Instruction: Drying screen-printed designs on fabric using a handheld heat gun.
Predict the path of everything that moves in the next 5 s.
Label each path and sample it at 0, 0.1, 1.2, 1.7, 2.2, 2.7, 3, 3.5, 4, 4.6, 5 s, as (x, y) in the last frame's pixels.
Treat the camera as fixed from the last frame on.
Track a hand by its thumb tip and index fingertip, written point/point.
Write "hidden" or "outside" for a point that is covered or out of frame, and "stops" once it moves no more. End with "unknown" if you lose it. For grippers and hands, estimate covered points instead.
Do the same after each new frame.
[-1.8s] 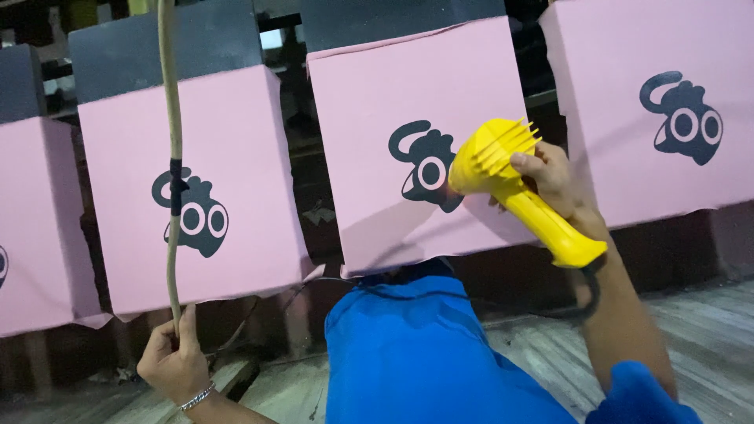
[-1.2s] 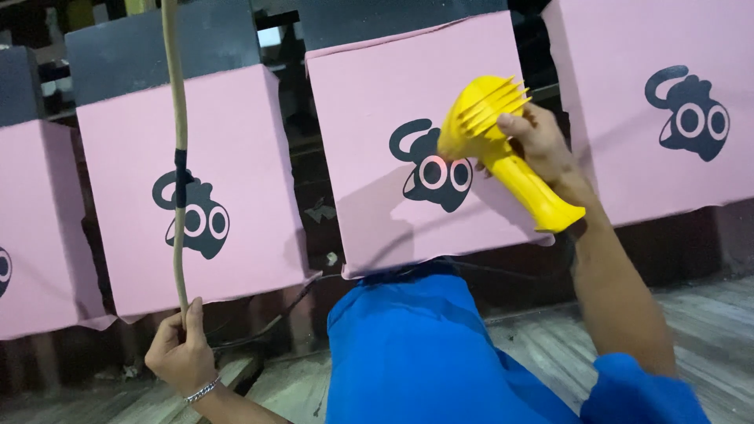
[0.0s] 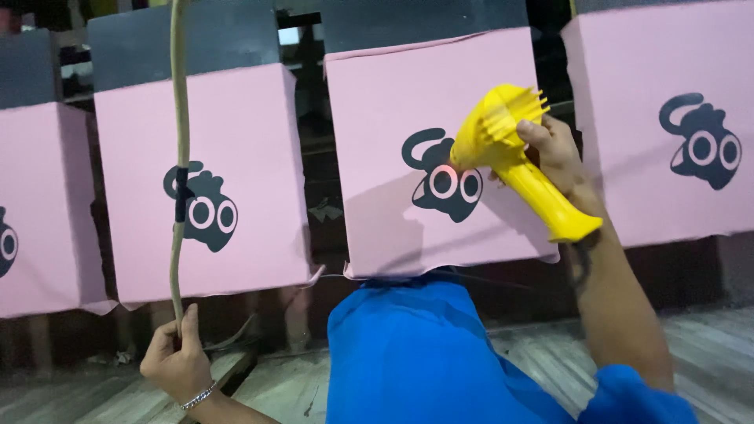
yellow heat gun: (507, 151) (504, 136) (471, 120) (458, 142) (440, 151) (432, 138) (468, 119) (490, 116) (420, 147) (318, 147) (309, 169)
beige power cable with black tape: (183, 177) (175, 179) (180, 183) (179, 191) (184, 196) (181, 192) (173, 197) (169, 198) (152, 194) outside outside
left hand: (192, 308)/(194, 325) (192, 311)/(194, 327) (188, 322)/(189, 339) (184, 328)/(185, 341) (189, 330)/(191, 346) (186, 330)/(188, 346) (180, 335)/(179, 350) (184, 335)/(186, 351) (147, 348)/(160, 351) outside outside
right hand: (516, 119)/(497, 124) (520, 104)/(497, 103) (478, 88)/(464, 83) (456, 109)/(442, 108) (434, 125)/(421, 125) (426, 108)/(414, 110) (467, 86)/(457, 83) (486, 83)/(477, 84) (450, 102)/(407, 102) (319, 69)/(302, 88) (284, 90)/(317, 118)

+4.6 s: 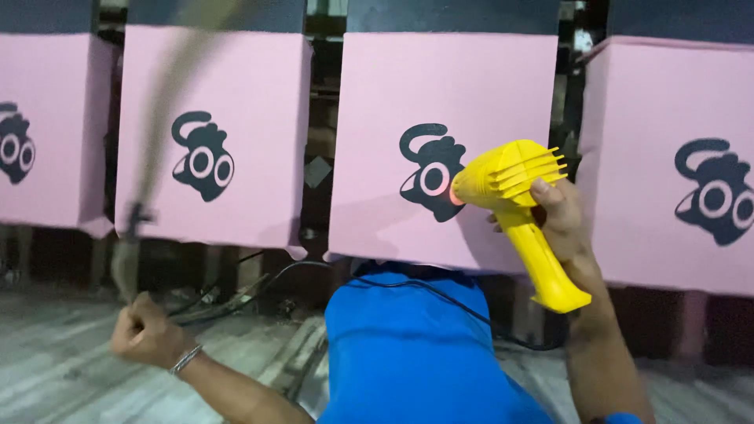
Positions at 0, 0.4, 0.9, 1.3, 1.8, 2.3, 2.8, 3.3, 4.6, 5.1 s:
yellow heat gun: (514, 205) (505, 213) (492, 221) (491, 203) (482, 225) (498, 210) (456, 221) (440, 196) (424, 160) (440, 179)
beige power cable with black tape: (151, 177) (70, 139) (88, 121) (108, 106) (119, 103) (117, 105) (114, 111) (125, 117) (124, 108) (126, 104)
left hand: (136, 305)/(150, 331) (99, 281)/(113, 330) (103, 261)/(122, 301) (121, 263)/(127, 301) (120, 251)/(126, 297) (114, 253)/(115, 303) (110, 259)/(108, 304) (113, 257)/(106, 305) (110, 251)/(105, 298) (118, 245)/(110, 294)
right hand: (536, 182)/(501, 171) (515, 184)/(503, 186) (509, 196)/(489, 192) (503, 177)/(492, 179) (493, 202)/(479, 199) (506, 185)/(501, 183) (463, 197)/(450, 201) (446, 167)/(438, 166) (427, 127)/(425, 126) (447, 147)/(432, 145)

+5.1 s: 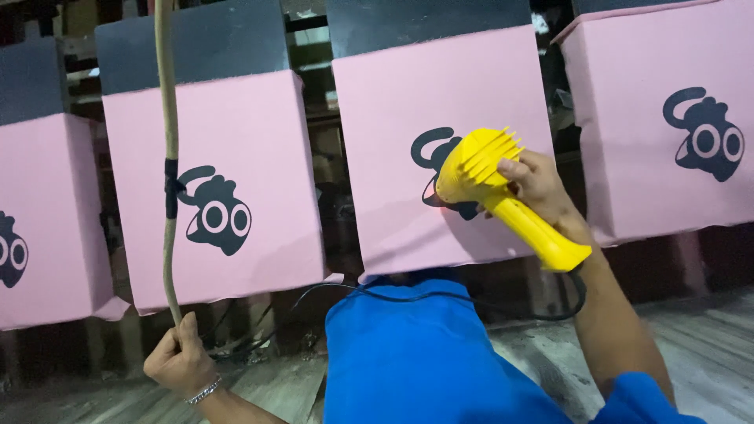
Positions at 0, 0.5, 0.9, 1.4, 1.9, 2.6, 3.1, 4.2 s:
yellow heat gun: (492, 188) (542, 170) (551, 175) (564, 161) (540, 146) (531, 141) (496, 144) (444, 149)
beige power cable with black tape: (171, 174) (180, 155) (186, 146) (184, 138) (165, 147) (170, 155) (172, 164) (169, 174)
left hand: (189, 310)/(191, 359) (199, 299)/(194, 347) (203, 289)/(205, 335) (199, 285)/(204, 331) (186, 299)/(197, 346) (186, 299)/(188, 347) (184, 305)/(184, 353) (174, 319)/(178, 362)
right hand: (499, 160)/(475, 159) (554, 141)/(534, 140) (565, 147)/(541, 145) (584, 131)/(554, 129) (559, 114)/(532, 113) (551, 104)/(526, 105) (512, 109)/(486, 110) (448, 118)/(433, 118)

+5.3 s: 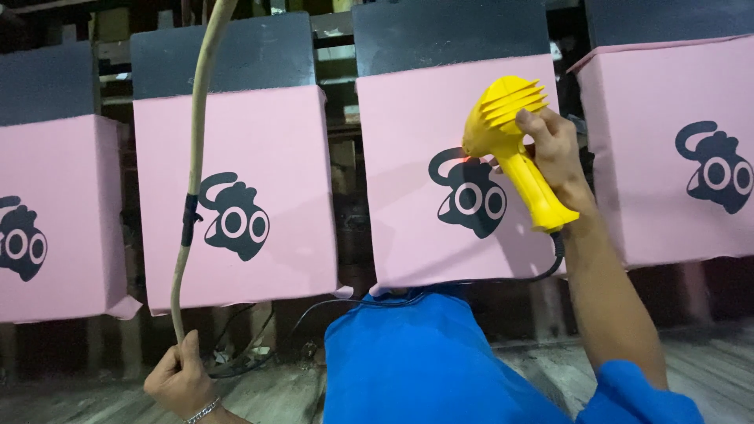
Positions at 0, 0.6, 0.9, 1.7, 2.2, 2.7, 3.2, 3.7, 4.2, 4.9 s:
yellow heat gun: (509, 144) (503, 139) (453, 154) (75, 317) outside outside outside outside outside outside
beige power cable with black tape: (193, 188) (184, 193) (174, 195) outside outside outside outside outside outside outside
left hand: (192, 329)/(195, 369) (187, 331)/(194, 375) (160, 340)/(161, 381) outside outside outside outside outside outside outside
right hand: (521, 109)/(506, 107) (514, 105)/(498, 104) (481, 125)/(450, 123) (53, 298)/(86, 284) outside outside/(17, 289) outside outside outside outside

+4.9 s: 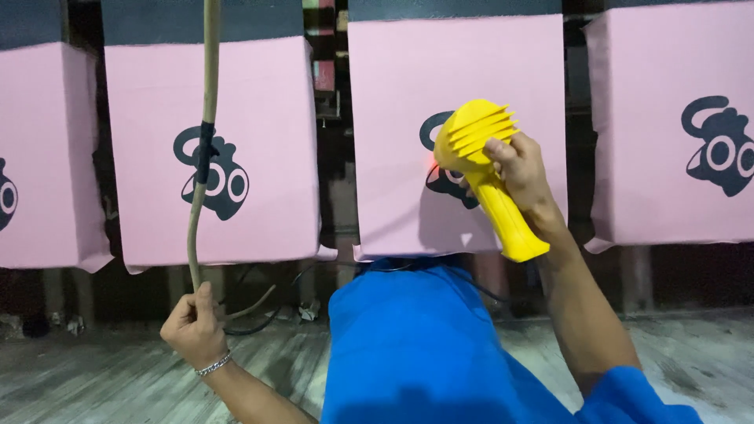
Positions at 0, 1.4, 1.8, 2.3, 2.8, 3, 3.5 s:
yellow heat gun: (481, 167) (562, 168) (576, 180) (588, 197) (547, 141) (554, 120) (550, 142)
beige power cable with black tape: (205, 151) (220, 120) (225, 107) (212, 107) (200, 122) stops
left hand: (203, 283)/(216, 312) (222, 259)/(227, 299) (226, 251)/(236, 283) (217, 253)/(228, 282) (212, 266)/(224, 300) stops
right hand: (490, 138)/(469, 129) (574, 139)/(555, 147) (590, 153)/(561, 157) (601, 172)/(573, 167) (559, 108)/(526, 112) (577, 86)/(548, 94) (568, 108)/(542, 114)

